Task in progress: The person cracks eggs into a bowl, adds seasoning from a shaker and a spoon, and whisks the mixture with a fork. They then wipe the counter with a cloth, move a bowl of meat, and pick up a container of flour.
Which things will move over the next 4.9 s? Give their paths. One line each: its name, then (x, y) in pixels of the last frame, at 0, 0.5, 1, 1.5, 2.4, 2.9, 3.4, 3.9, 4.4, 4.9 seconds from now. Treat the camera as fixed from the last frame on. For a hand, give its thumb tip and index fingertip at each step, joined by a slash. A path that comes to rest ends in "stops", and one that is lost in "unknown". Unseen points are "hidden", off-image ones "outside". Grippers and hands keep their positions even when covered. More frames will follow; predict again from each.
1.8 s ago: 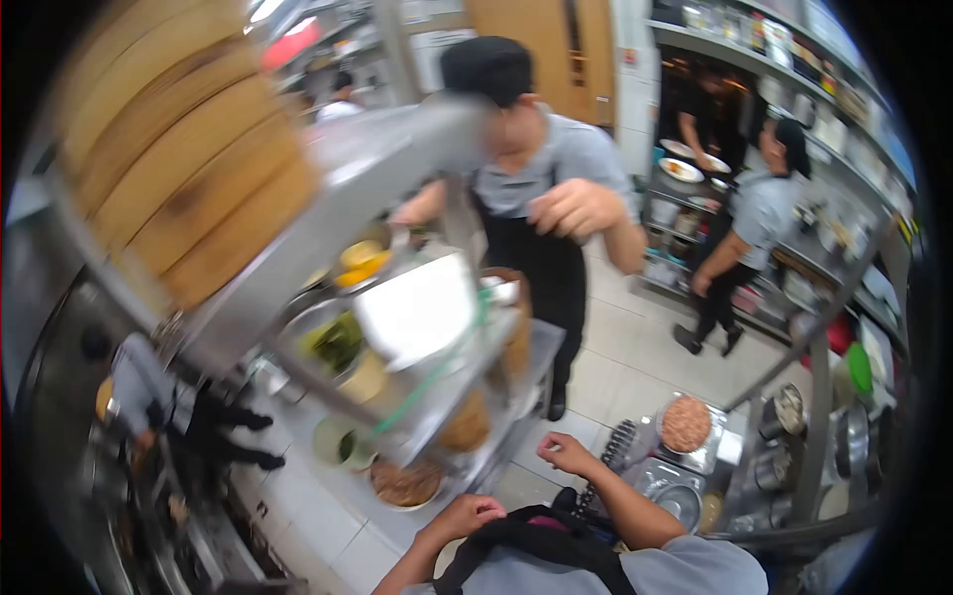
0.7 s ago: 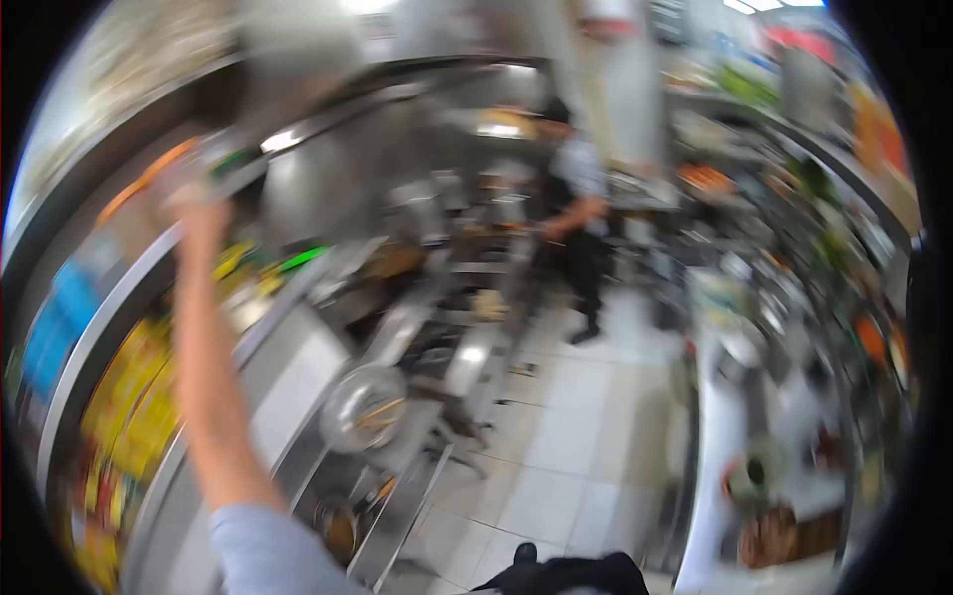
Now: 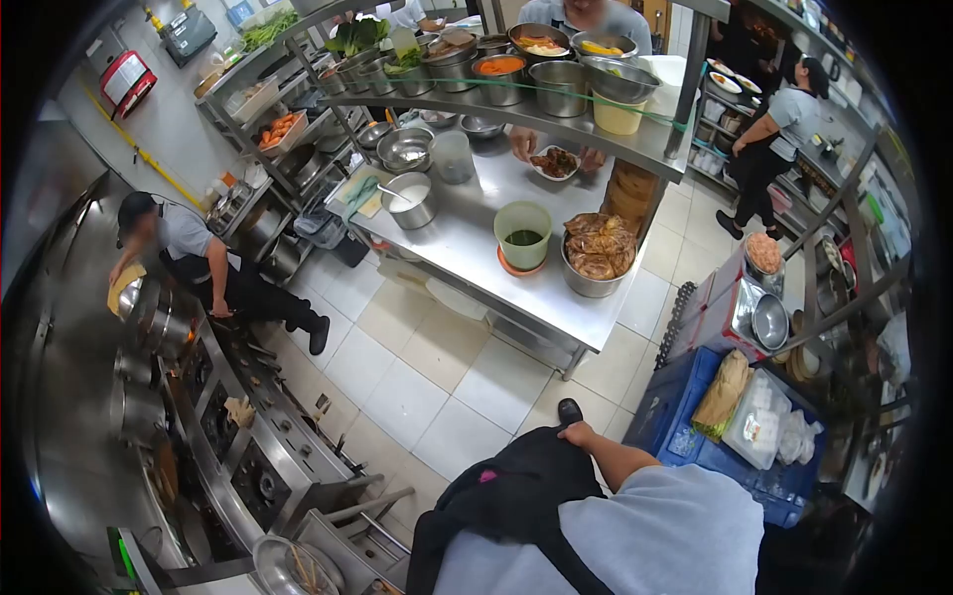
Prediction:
plastic container with orange lid: hidden hidden (607, 371) (773, 309) (780, 219) (765, 230) (754, 209) (729, 150) (695, 123) (661, 107)
steel mixing bowl with egg yolks: hidden hidden (882, 252) (882, 252) (882, 252) (884, 251) (867, 215) (770, 127) (697, 89) (636, 74)
right hand: (556, 435)/(563, 434) (570, 440)/(576, 442) (620, 386)/(584, 381) (771, 329)/(740, 311) (853, 247)/(860, 248) (877, 248)/(882, 246) (864, 215)/(868, 214) (777, 132)/(783, 131) (716, 97)/(716, 90) (658, 77)/(657, 72)

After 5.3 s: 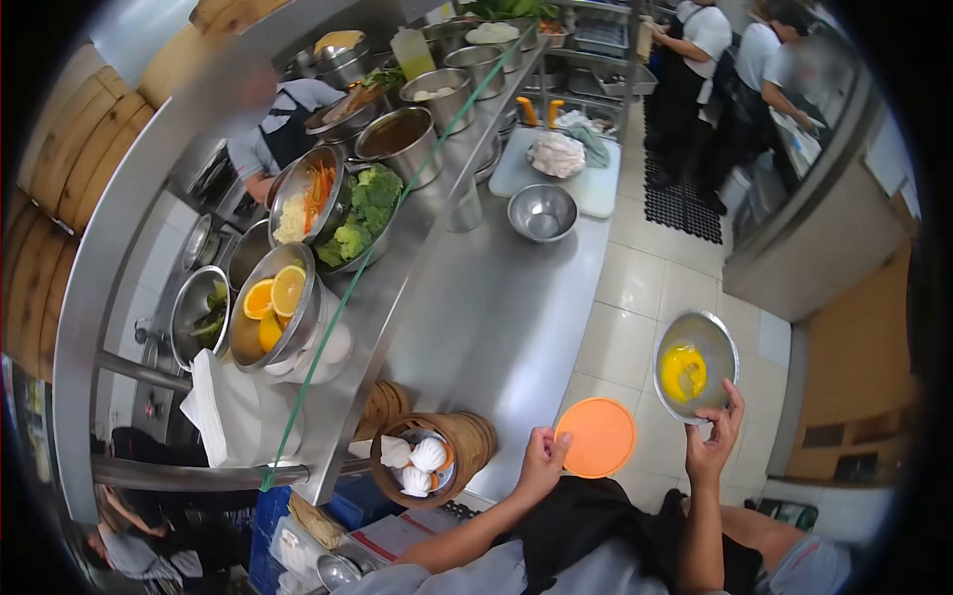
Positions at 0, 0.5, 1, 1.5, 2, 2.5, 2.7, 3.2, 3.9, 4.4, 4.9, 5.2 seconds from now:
plastic container with orange lid: (594, 437) (575, 336) (570, 241) (512, 157) (514, 145) (490, 170) (488, 177) (489, 188) stops
steel mixing bowl with egg yolks: (695, 366) (679, 254) (659, 164) (621, 134) (620, 130) (630, 139) (629, 150) (589, 236) (534, 298) stops
small steel bowl of orange halves: (274, 306) (274, 306) (274, 306) (274, 306) (274, 306) (274, 306) (274, 306) (274, 306) (212, 290) (276, 334) (511, 387) (501, 388)
left hand: (568, 432)/(558, 436) (549, 348)/(545, 358) (547, 257)/(547, 269) (495, 173)/(494, 187) (496, 156)/(494, 172) (469, 178)/(471, 197) (469, 188)/(480, 201) (490, 206)/(483, 214) (256, 297)/(227, 303) (353, 358)/(336, 364) (544, 389)/(536, 386) (524, 379)/(512, 377)
right hand: (691, 415)/(698, 414) (698, 291)/(703, 281) (684, 194)/(684, 183) (650, 151)/(647, 142) (648, 142)/(645, 133) (657, 148)/(654, 141) (657, 158)/(653, 151) (620, 229)/(615, 223) (576, 284)/(554, 275) (528, 187)/(515, 179) (276, 303)/(263, 313) (285, 304)/(255, 318)

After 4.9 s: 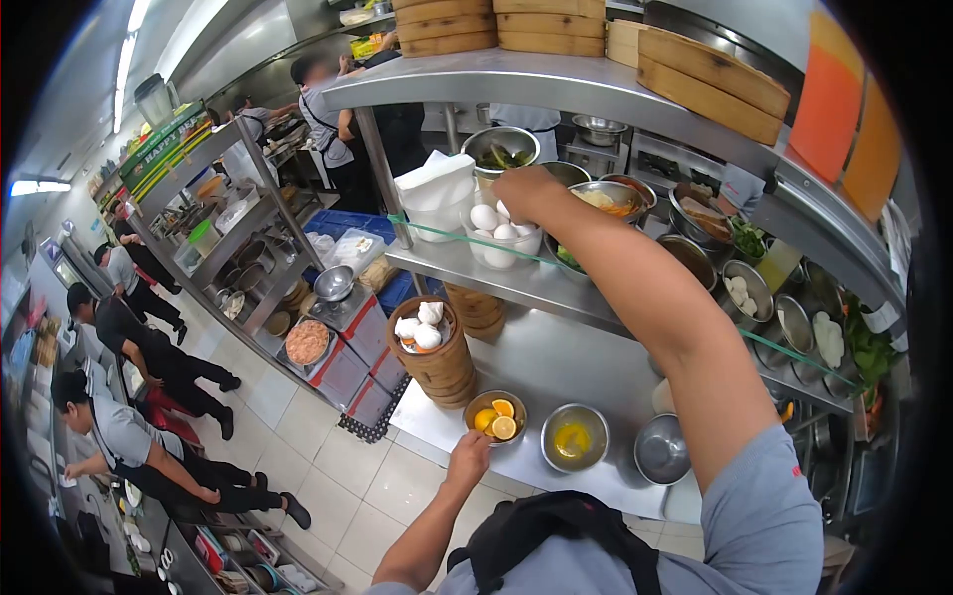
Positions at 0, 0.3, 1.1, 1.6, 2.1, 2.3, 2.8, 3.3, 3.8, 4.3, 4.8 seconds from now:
white egg: hidden hidden (617, 380) (611, 474) (615, 464) (607, 454) (605, 446) (603, 439) (601, 431) (519, 466) (506, 475)
white egg: hidden hidden (489, 199) (490, 471) (505, 474) (533, 457) (578, 434) (583, 430) (598, 407) (597, 419) (598, 441)
left hand: (489, 445)/(491, 437) (492, 419)/(494, 409) (484, 213)/(490, 187) (500, 469)/(492, 460) (512, 475)/(498, 462) (542, 462)/(531, 444) (572, 441)/(578, 420) (569, 435)/(576, 418) (598, 443)/(589, 422) (531, 472)/(524, 455) (512, 477)/(499, 464)
right hand: (520, 208)/(513, 200) (520, 215)/(506, 195) (616, 401)/(609, 361) (601, 455)/(598, 462) (603, 446)/(598, 454) (588, 446)/(583, 447) (573, 440)/(576, 432) (577, 439)/(588, 423) (600, 412)/(589, 407) (597, 424)/(594, 412) (592, 420)/(591, 421)

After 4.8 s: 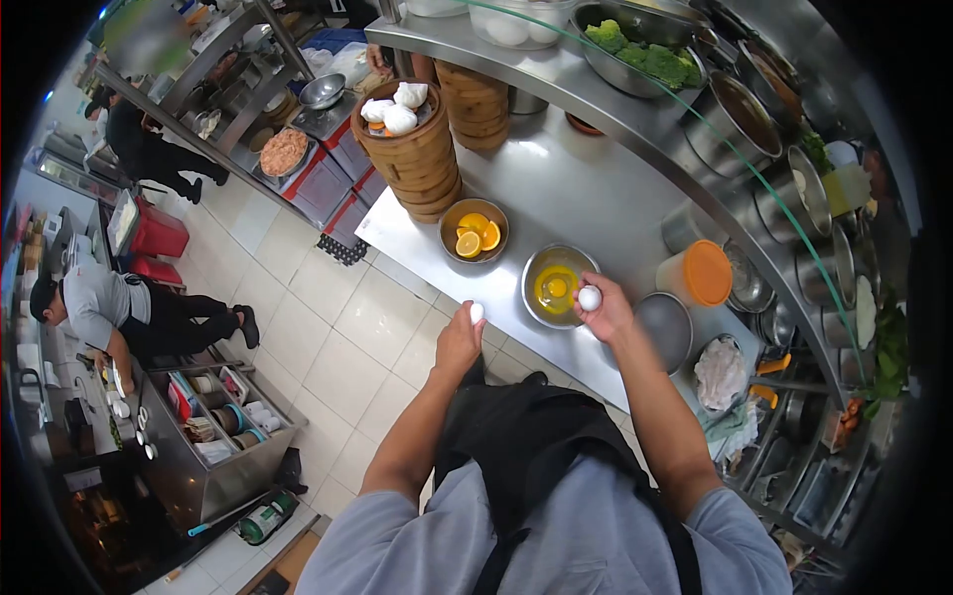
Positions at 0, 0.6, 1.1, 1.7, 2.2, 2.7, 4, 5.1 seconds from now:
white egg: (475, 312) (547, 289) (568, 286) (603, 276) (574, 276) (618, 278) (714, 510) hidden
white egg: (590, 297) (579, 301) (598, 292) (622, 281) (583, 307) (617, 308) (703, 512) hidden
left hand: (481, 316)/(469, 298) (543, 296)/(546, 268) (555, 290)/(566, 271) (566, 266)/(571, 244) (568, 286)/(572, 240) outside outside outside
right hand: (588, 270)/(587, 272) (559, 284)/(556, 278) (556, 288)/(564, 279) (590, 284)/(604, 267) (586, 271)/(571, 258) (623, 281)/(614, 255) (719, 509)/(719, 505) (718, 353)/(712, 332)

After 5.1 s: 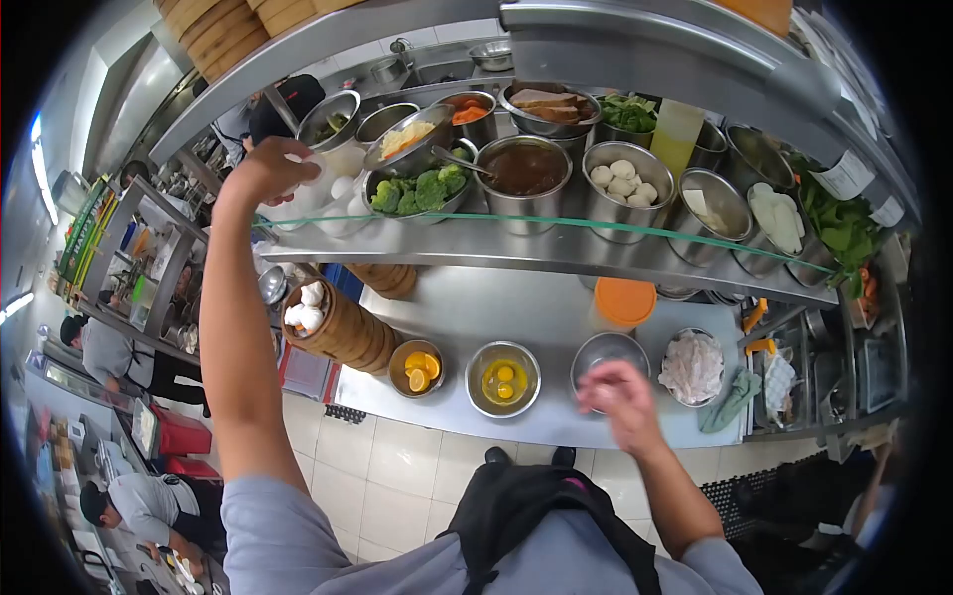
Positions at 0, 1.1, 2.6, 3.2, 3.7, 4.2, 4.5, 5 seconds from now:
white egg: hidden (442, 430) (528, 401) (526, 401) (527, 397) (515, 391) (493, 395) (475, 409)
white egg: hidden (514, 396) (545, 420) (544, 420) (545, 416) (536, 410) (515, 413) (498, 426)
left hand: (316, 173)/(308, 158) (450, 428)/(434, 421) (492, 369)/(490, 363) (485, 362)/(483, 358) (477, 361)/(478, 360) (367, 466)/(365, 456) (377, 455)/(375, 446) (361, 458)/(384, 458)
right hand: (603, 385)/(594, 369) (504, 368)/(503, 377) (527, 396)/(523, 392) (526, 396)/(522, 393) (526, 393)/(522, 391) (515, 386)/(511, 383) (491, 390)/(489, 386) (471, 406)/(471, 400)

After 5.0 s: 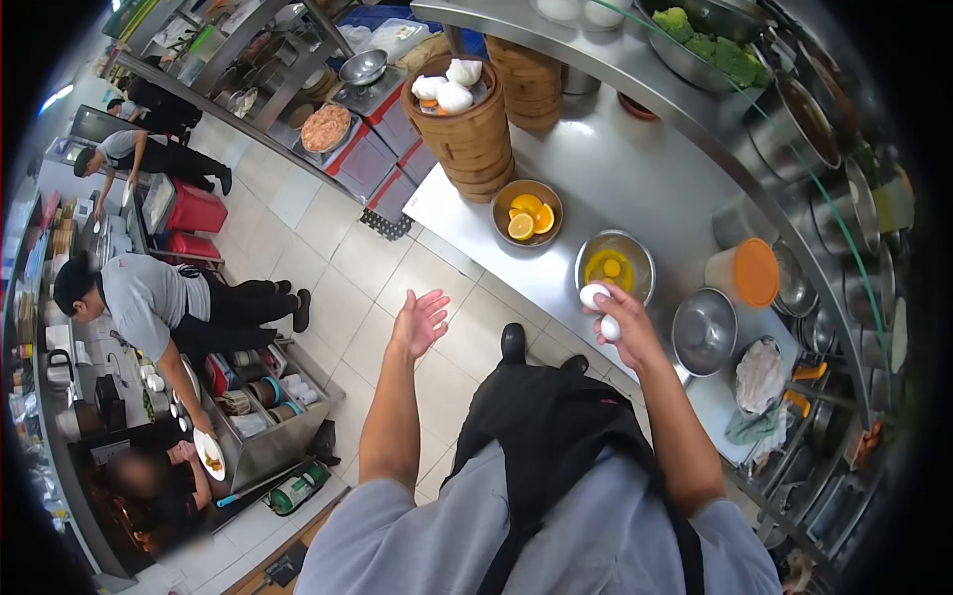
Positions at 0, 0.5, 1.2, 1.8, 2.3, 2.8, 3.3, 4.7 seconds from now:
white egg: (594, 296) (564, 300) (534, 297) (623, 269) (629, 266) (652, 250) (646, 259) hidden
white egg: (609, 327) (587, 328) (630, 305) hidden hidden (639, 279) (528, 287) (625, 268)
left hand: (411, 289)/(436, 297) (529, 306)/(541, 280) (541, 299)/(525, 280) (617, 277)/(626, 252) (615, 267)/(635, 233) (643, 290)/(638, 258) (544, 287)/(534, 278) (613, 272)/(624, 253)
right hand: (597, 292)/(590, 282) (568, 298)/(562, 288) (624, 266)/(613, 272) (618, 274)/(620, 265) (620, 275)/(631, 262) (658, 249)/(645, 243) (647, 263)/(642, 252) (611, 275)/(622, 270)

